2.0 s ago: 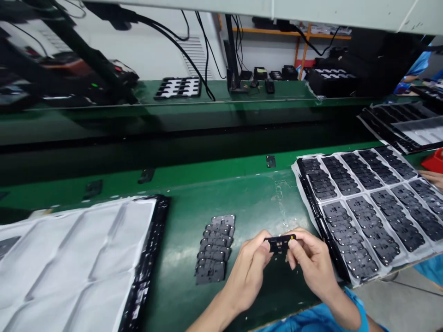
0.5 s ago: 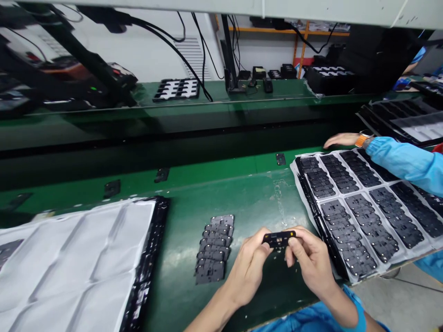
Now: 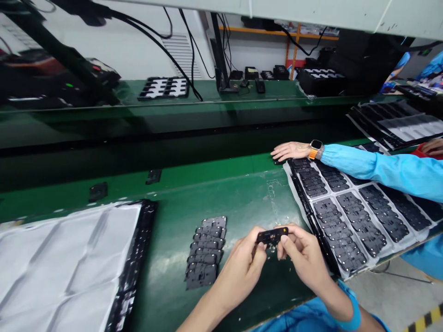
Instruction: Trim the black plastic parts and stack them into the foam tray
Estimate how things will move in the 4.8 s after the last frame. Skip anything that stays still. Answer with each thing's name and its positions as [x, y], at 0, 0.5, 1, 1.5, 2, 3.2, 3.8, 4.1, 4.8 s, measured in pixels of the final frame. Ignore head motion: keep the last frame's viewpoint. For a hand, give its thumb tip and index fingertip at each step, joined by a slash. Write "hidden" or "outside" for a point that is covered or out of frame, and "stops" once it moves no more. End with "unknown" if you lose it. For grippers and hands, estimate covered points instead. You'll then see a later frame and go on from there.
black plastic plate: [272, 236] [231, 280] [199, 284] [198, 279] stops
black plastic plate: [154, 176] [154, 176] [154, 176] [154, 176] [198, 178] [275, 237] [275, 237] [272, 236] [263, 241]
left hand: [266, 239]/[269, 253] [218, 288]/[224, 278] [185, 298]/[188, 275] [168, 200]/[164, 198] [205, 183]/[204, 187] [272, 242]/[269, 255] [273, 244]/[270, 257] [270, 241]/[266, 256] [251, 235]/[255, 258]
right hand: [281, 234]/[274, 236] [242, 277]/[240, 294] [227, 277]/[217, 274] [227, 269]/[221, 277] [254, 239]/[246, 232] [283, 230]/[269, 234] [282, 229]/[270, 239] [279, 235]/[268, 235] [274, 240]/[261, 242]

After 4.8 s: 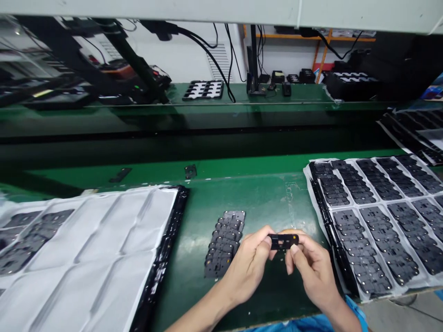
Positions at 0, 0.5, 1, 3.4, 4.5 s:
black plastic plate: [283, 242] [287, 239] [296, 233] hidden [216, 268]
black plastic plate: [190, 172] [190, 172] [190, 172] hidden [281, 257]
left hand: [269, 234]/[271, 257] [272, 237]/[275, 256] [283, 245]/[285, 244] unknown
right hand: [292, 243]/[278, 243] [295, 241]/[282, 243] [305, 235]/[299, 250] [277, 253]/[270, 241] [295, 251]/[283, 258]

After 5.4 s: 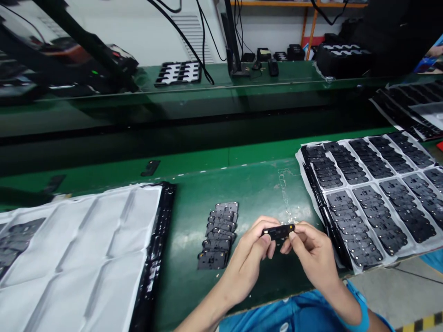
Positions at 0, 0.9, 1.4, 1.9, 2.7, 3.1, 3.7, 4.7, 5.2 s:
black plastic plate: [279, 231] [278, 234] [295, 225] [288, 218] [280, 251] [261, 263] [213, 263] [208, 260] [208, 260]
gray-black plastic plate: hidden hidden hidden hidden hidden hidden [259, 251] [179, 228] [183, 227]
black plastic plate: hidden hidden hidden hidden hidden hidden hidden [237, 228] [246, 237]
left hand: [271, 229]/[284, 240] [267, 228]/[279, 241] [284, 239]/[287, 228] [283, 222]/[281, 231] [266, 253]/[276, 247] [245, 274]/[254, 260] [201, 270]/[194, 279] [169, 238]/[168, 229] [241, 243]/[242, 253]
right hand: [289, 232]/[286, 240] [289, 237]/[282, 250] [306, 227]/[299, 233] [296, 229]/[288, 231] [286, 249]/[283, 239] [267, 257]/[265, 249] [265, 243]/[263, 228] [243, 235]/[235, 218] [249, 234]/[251, 233]

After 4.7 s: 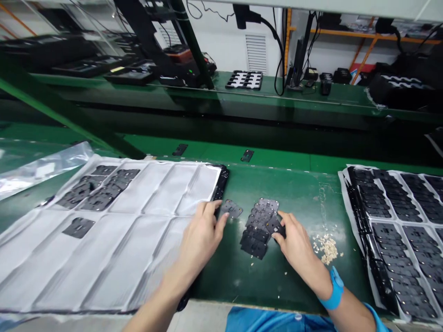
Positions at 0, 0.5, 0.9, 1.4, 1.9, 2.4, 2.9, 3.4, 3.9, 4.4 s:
black plastic plate: [275, 225] [298, 234] [313, 240] [318, 240] [313, 245] [311, 246] [308, 249] [299, 254] [250, 249] [255, 239]
left hand: [227, 214]/[225, 206] [293, 238]/[289, 248] [307, 241]/[308, 246] [311, 243]/[313, 249] [308, 240]/[309, 250] [306, 240]/[308, 249] [298, 235]/[305, 251] [290, 250]/[299, 259] [245, 254]/[246, 244] [256, 242]/[253, 228]
right hand: [278, 233]/[275, 215] [303, 233]/[298, 233] [322, 235]/[314, 238] [328, 235]/[320, 241] [326, 239]/[322, 248] [323, 242]/[317, 247] [317, 252]/[313, 251] [309, 246]/[309, 259] [300, 267]/[290, 248] [300, 267]/[296, 254]

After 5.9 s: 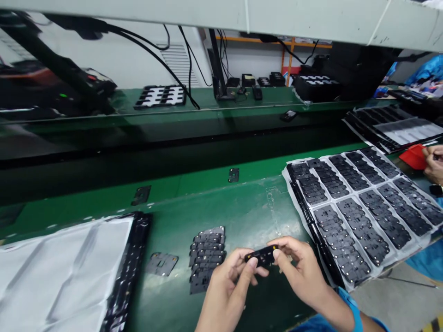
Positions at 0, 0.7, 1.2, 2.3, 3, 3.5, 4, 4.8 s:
black plastic plate: [262, 256] [267, 256] [262, 261] [250, 266] [225, 281] [208, 292] [209, 281] [207, 288]
left hand: [259, 258]/[262, 261] [263, 260]/[268, 261] [252, 257]/[262, 266] [243, 263]/[254, 264] unknown
right hand: [274, 250]/[265, 251] [278, 246]/[272, 254] [273, 250]/[268, 256] [262, 259]/[256, 264] unknown

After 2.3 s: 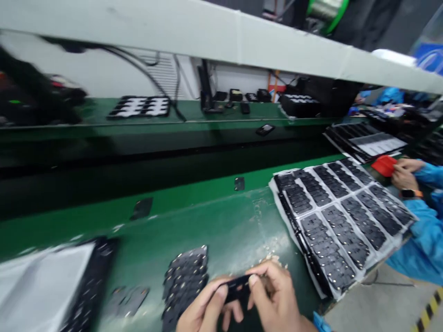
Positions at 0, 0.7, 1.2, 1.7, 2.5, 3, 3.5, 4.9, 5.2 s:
black plastic plate: [237, 287] [208, 310] [186, 327] [189, 313] [185, 322] [181, 324] stops
black plastic plate: [142, 208] [142, 208] [142, 208] [142, 208] [142, 208] [142, 208] [162, 204] [247, 267] [253, 259]

